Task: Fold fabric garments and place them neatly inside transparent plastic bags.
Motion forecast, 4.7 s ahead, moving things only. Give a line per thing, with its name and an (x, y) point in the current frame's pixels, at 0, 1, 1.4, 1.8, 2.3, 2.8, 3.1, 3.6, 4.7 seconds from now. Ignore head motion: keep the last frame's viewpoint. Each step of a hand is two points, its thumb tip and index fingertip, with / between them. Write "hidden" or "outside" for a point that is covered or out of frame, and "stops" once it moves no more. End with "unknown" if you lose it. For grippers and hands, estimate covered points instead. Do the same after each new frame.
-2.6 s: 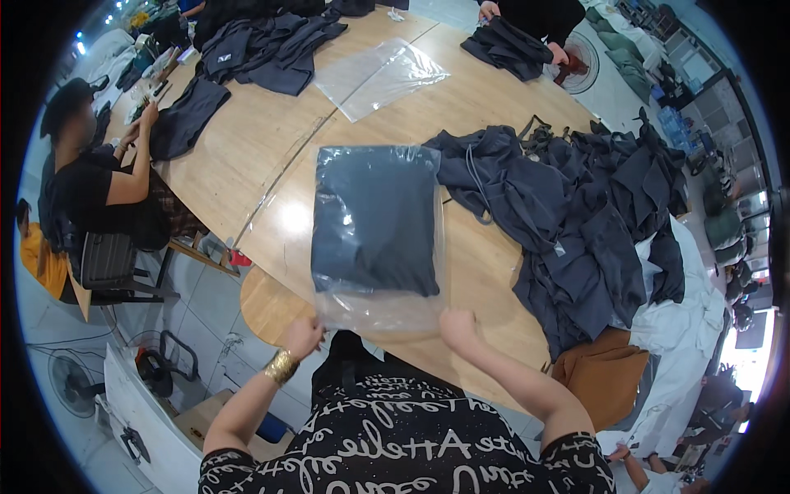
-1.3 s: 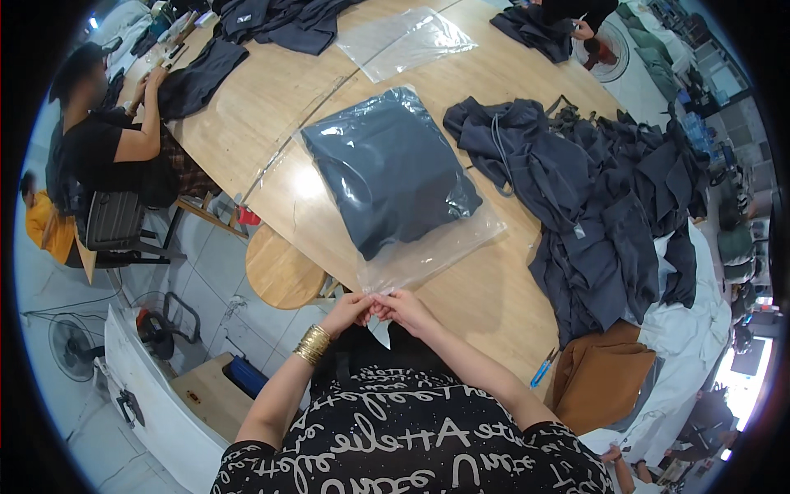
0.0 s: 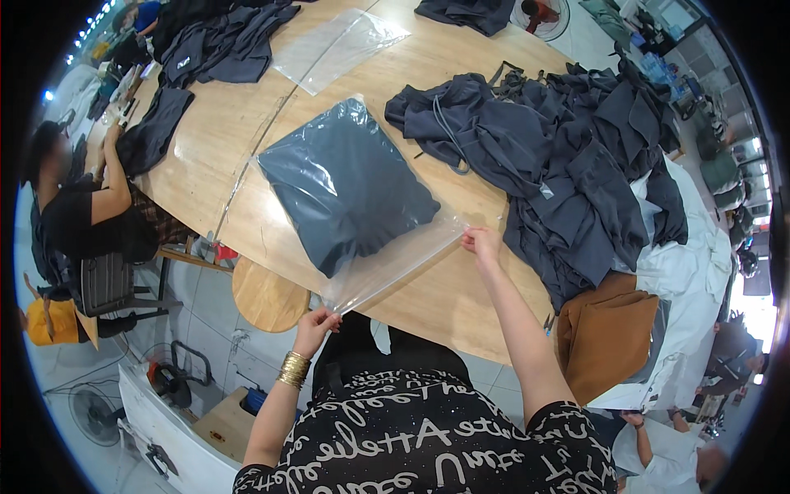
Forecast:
dark gray folded garment in clear plastic bag: (348, 191) (608, 266) (658, 337) (663, 328) stops
brown folded garment: (605, 337) (605, 337) (568, 328) (559, 330) (560, 343) (549, 355) (467, 283) (410, 236) (427, 238)
clear plastic bag: hidden hidden (653, 251) (653, 251) (653, 251) (653, 251) hidden hidden (630, 235)
left hand: (336, 315)/(338, 321) (509, 246)/(517, 227) (593, 311)/(595, 294) (616, 309)/(601, 277) (606, 344)/(601, 321) (574, 346)/(570, 328) (459, 260)/(465, 241) (447, 225)/(454, 197) (422, 237)/(426, 223)
right hand: (467, 229)/(465, 229) (644, 314)/(636, 300) (681, 358)/(687, 355) (655, 359)/(654, 359) (595, 387)/(588, 379) (567, 392)/(562, 387) (489, 330)/(481, 321) (474, 241)/(487, 221) (623, 249)/(620, 254)

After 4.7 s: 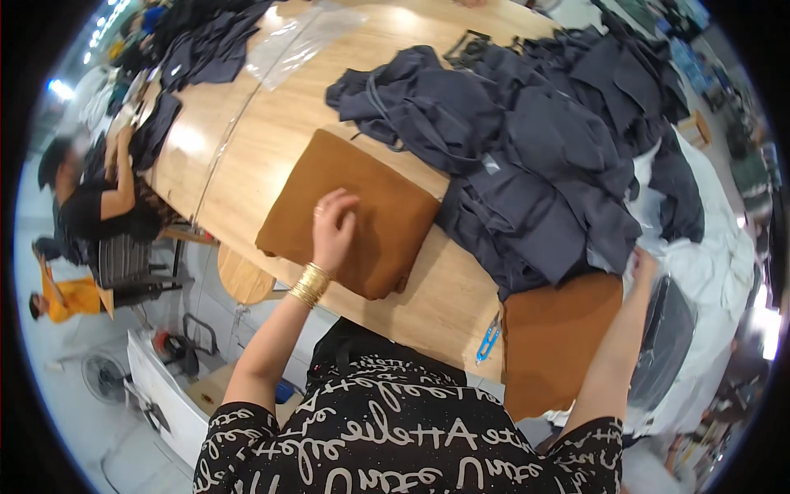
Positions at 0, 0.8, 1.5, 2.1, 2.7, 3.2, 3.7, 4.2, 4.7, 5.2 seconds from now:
brown folded garment: (351, 216) (315, 204) (315, 204) (315, 204) (296, 225) (307, 209) (300, 190) (295, 178) (290, 188) (296, 220)
clear plastic bag: (644, 228) (365, 231) (193, 148) (229, 130) (251, 141) (259, 146) (252, 133) (245, 130) (256, 126) (287, 128)
left hand: (350, 215)/(353, 201) (340, 201)/(333, 164) (187, 129)/(180, 131) (255, 201)/(254, 183) (290, 192)/(295, 183) (287, 225)/(276, 202) (267, 218)/(265, 192) (264, 211)/(261, 187) (274, 193)/(267, 185) (269, 206)/(273, 206)
right hand: (639, 246)/(636, 252) (471, 183)/(482, 182) (267, 73)/(267, 71) (329, 129)/(328, 120) (305, 231)/(290, 206) (301, 259)/(284, 226) (287, 219)/(270, 199) (279, 205)/(267, 191) (340, 126)/(351, 108) (370, 191)/(377, 188)

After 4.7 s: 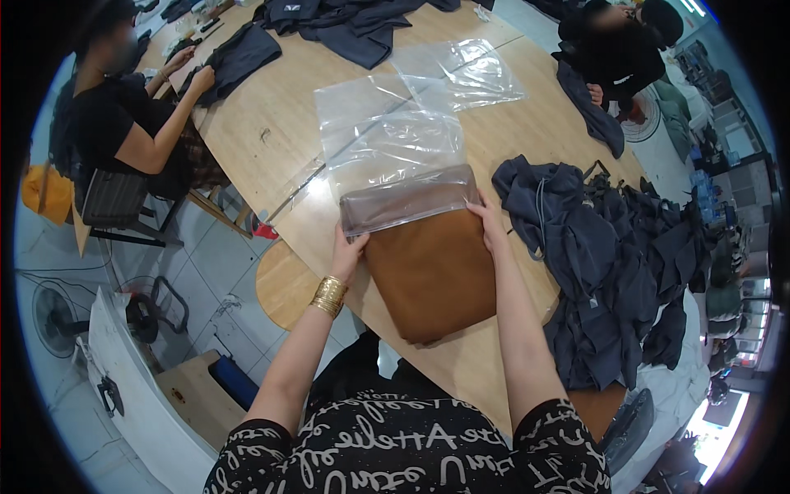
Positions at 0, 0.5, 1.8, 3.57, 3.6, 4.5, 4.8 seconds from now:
brown folded garment: (422, 253) (405, 284) (406, 179) (411, 205) (412, 208) (683, 408) (649, 438)
clear plastic bag: (395, 154) (425, 178) (404, 196) (404, 225) (404, 228) (673, 419) (642, 446)
left hand: (368, 234)/(353, 217) (343, 239)/(342, 239) (325, 275)/(328, 281) (315, 291)/(315, 289) (306, 294)/(306, 291) (514, 349)/(516, 339) (538, 431)/(530, 431)
right hand: (471, 200)/(482, 183) (474, 273)/(477, 271) (463, 282)/(471, 275) (456, 332)/(460, 336) (458, 337)/(462, 340) (672, 422)/(687, 422) (638, 431)/(647, 428)

